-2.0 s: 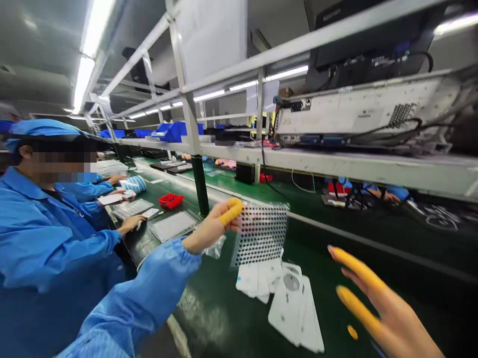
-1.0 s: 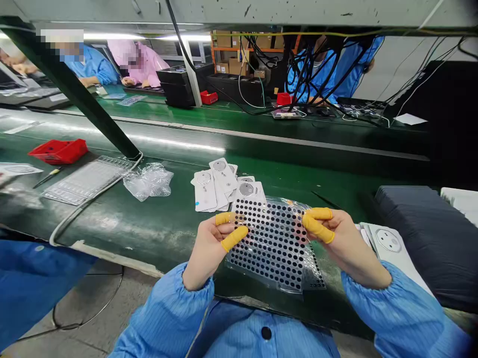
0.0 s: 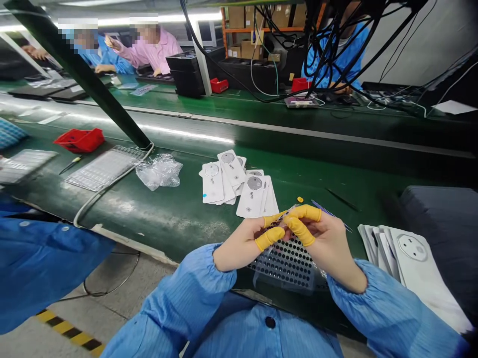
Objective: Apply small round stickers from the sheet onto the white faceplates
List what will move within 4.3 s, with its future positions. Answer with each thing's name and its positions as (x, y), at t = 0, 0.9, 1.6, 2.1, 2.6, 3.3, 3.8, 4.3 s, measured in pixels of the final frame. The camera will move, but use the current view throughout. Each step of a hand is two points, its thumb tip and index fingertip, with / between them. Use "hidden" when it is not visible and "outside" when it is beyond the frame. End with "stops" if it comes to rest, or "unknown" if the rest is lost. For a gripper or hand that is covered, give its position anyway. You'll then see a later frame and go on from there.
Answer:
full sheet of black round stickers: (282, 254) (211, 224) (220, 246) (193, 226) (203, 253) (203, 253) (210, 260) (308, 222)
clear plastic film: (286, 229) (282, 205) (285, 250) (289, 185) (186, 168) (166, 174) (172, 173) (172, 173)
left hand: (289, 229)/(294, 240) (194, 216)/(204, 218) (175, 242)/(175, 203) (182, 231)/(186, 238) (184, 244)/(198, 247) (189, 239)/(196, 238) (203, 243)/(207, 243) (297, 204)/(302, 210)
right hand: (284, 223)/(286, 225) (297, 189)/(297, 190) (225, 206)/(245, 217) (271, 157)/(271, 157) (160, 142)/(166, 142) (153, 174)/(155, 169) (174, 150)/(183, 158) (317, 309)/(315, 273)

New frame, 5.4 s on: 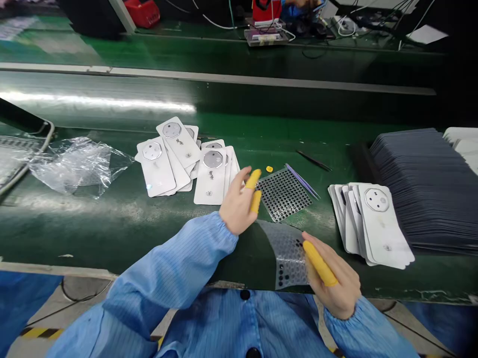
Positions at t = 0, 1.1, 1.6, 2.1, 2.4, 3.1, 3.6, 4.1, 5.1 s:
mostly used sticker sheet: (288, 255) (253, 245) (248, 245) (246, 251) (246, 251) (246, 251) hidden hidden (247, 227)
white faceplate: (211, 175) (211, 175) (211, 175) (199, 172) (242, 239) (266, 245) (249, 247) (248, 245) (222, 268)
left hand: (264, 197)/(260, 185) (255, 252)/(242, 232) (244, 260)/(227, 225) (191, 192)/(182, 179) (242, 252)/(233, 217) (260, 281)/(245, 244) (249, 251)/(238, 217) (243, 228)/(238, 211) (240, 259)/(243, 247)
right hand: (308, 257)/(310, 242) (272, 262)/(263, 265) (264, 259)/(254, 245) (273, 265)/(267, 247) (277, 233)/(272, 215) (291, 253)/(270, 231) (255, 254)/(245, 235) (260, 244)/(249, 220) (272, 259)/(259, 242)

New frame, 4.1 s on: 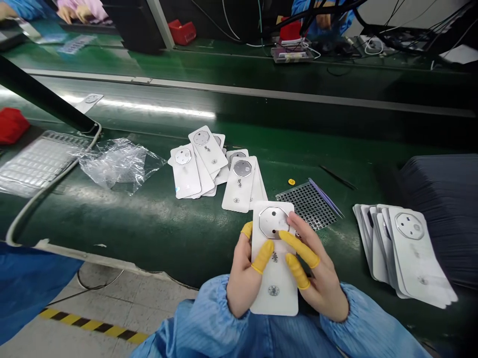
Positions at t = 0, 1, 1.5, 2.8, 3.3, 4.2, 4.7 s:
mostly used sticker sheet: hidden (272, 238) (248, 229) stops
white faceplate: (274, 258) (245, 277) (253, 260) (266, 271) (267, 273) (264, 263) (269, 265)
left hand: (274, 240)/(265, 222) (266, 271)/(266, 258) (261, 271)/(267, 263) (268, 280)/(269, 278) (272, 281)/(270, 278) (270, 282)/(272, 268) (273, 280)/(275, 244)
right hand: (288, 258)/(281, 233) (295, 275)/(284, 256) (281, 269)/(264, 257) (285, 282)/(268, 272) (289, 286)/(272, 262) (273, 291)/(264, 255) (280, 287)/(275, 254)

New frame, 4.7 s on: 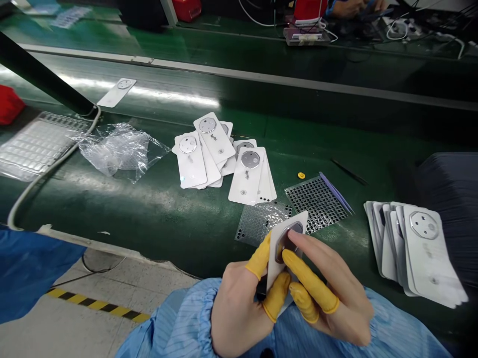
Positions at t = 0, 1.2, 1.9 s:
white faceplate: (285, 263) (294, 278) (290, 262)
left hand: (287, 277)/(292, 240) (301, 288)/(297, 291) (290, 256)/(289, 236)
right hand: (296, 285)/(294, 251) (307, 284)/(304, 246) (297, 250)/(298, 234)

